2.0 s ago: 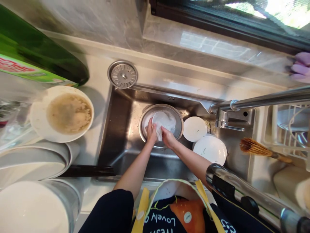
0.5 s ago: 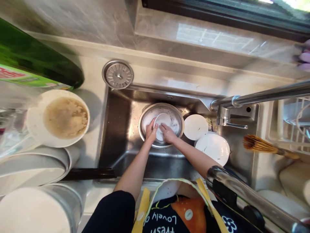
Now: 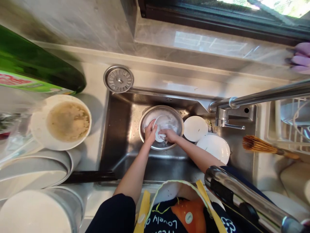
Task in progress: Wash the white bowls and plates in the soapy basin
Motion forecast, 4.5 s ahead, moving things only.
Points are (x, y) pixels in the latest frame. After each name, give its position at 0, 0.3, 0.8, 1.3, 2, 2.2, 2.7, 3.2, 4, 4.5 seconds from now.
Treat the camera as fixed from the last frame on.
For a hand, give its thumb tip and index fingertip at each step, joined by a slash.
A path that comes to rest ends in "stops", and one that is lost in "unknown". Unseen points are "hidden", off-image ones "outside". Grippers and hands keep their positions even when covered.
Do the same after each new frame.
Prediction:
white dishcloth: (161, 136) (163, 128) (159, 135) (159, 133) (163, 127) (156, 124) (165, 123) (155, 131) (163, 129) (166, 126)
right hand: (163, 136)/(158, 134) (163, 132)/(156, 127) (161, 138)/(155, 136) (160, 138)/(156, 130) (163, 129)/(161, 128) (155, 126)/(154, 122) (164, 123)/(166, 118) (154, 131)/(152, 128) (165, 124)/(165, 126) (164, 129)/(164, 122)

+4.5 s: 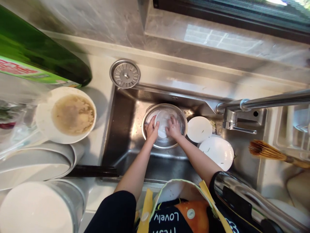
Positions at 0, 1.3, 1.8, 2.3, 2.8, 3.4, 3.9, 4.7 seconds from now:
white dishcloth: (169, 125) (163, 122) (162, 135) (162, 126) (166, 126) (166, 122) (161, 134) (159, 131)
right hand: (167, 128)/(167, 121) (162, 125)/(158, 125) (159, 129)/(156, 126) (161, 125)/(161, 119) (166, 127)/(162, 128) (166, 125)/(161, 124) (163, 137)/(158, 135) (161, 127)/(155, 125)

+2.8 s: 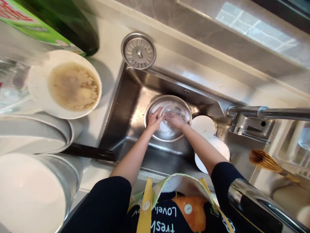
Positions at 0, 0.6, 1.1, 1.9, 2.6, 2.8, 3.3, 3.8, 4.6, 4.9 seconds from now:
small white bowl: (168, 118) (165, 118) (165, 115) (165, 118) (166, 118) (168, 120) (169, 119) (164, 117) (166, 122) (159, 125)
white dishcloth: (168, 118) (169, 115) (162, 126) (162, 123) (161, 120) (168, 124) (170, 125) (158, 118) (173, 115) (178, 114)
left hand: (164, 114)/(162, 108) (160, 111)/(160, 107) (160, 115)/(157, 106) (158, 116)/(156, 109) (159, 116)/(158, 109) (164, 118)/(162, 111) (164, 118)/(162, 111) (154, 112)/(159, 111) (153, 112)/(162, 116) (159, 126)/(157, 118)
right hand: (168, 120)/(163, 120) (169, 118)/(164, 116) (164, 130)/(159, 126) (165, 118)/(158, 115) (160, 120)/(158, 116) (167, 126)/(165, 123) (169, 126)/(167, 123) (158, 121)/(155, 115) (183, 112)/(174, 115) (174, 116)/(177, 109)

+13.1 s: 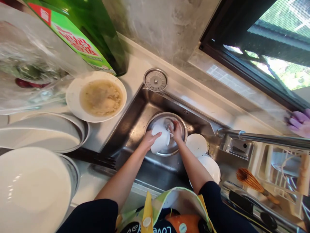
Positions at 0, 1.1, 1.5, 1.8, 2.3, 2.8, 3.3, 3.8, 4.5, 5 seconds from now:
small white bowl: (160, 138) (159, 133) (164, 135) (166, 137) (165, 141) (165, 134) (164, 146) (161, 133) (162, 135) (163, 138)
white dishcloth: (170, 127) (173, 132) (165, 132) (171, 127) (158, 133) (171, 142) (170, 127) (171, 134) (169, 132) (167, 136)
left hand: (163, 133)/(162, 132) (160, 131)/(158, 132) (165, 137)/(165, 136) (166, 136)/(167, 134) (165, 136)/(165, 134) (162, 132)/(163, 130) (167, 139)/(168, 139) (162, 131)/(160, 133) (164, 133)/(163, 133) (163, 132)/(163, 132)
right hand: (169, 127)/(171, 123) (175, 132)/(175, 133) (164, 140)/(162, 136) (170, 121)/(167, 121) (160, 126)/(159, 125) (168, 132)/(163, 134) (168, 125)/(168, 129) (168, 136)/(167, 131) (166, 122)/(162, 121) (165, 124)/(162, 124)

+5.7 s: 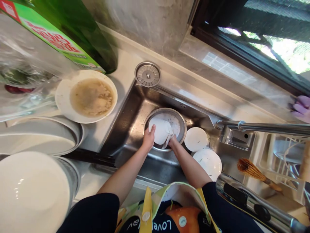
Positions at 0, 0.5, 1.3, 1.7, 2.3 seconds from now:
white dishcloth: (169, 138) (171, 127) (168, 133) (170, 122) (163, 132)
right hand: (164, 128)/(160, 130) (169, 130)/(170, 125) (169, 129)/(168, 130) (169, 124)/(167, 121) (163, 139)/(161, 136)

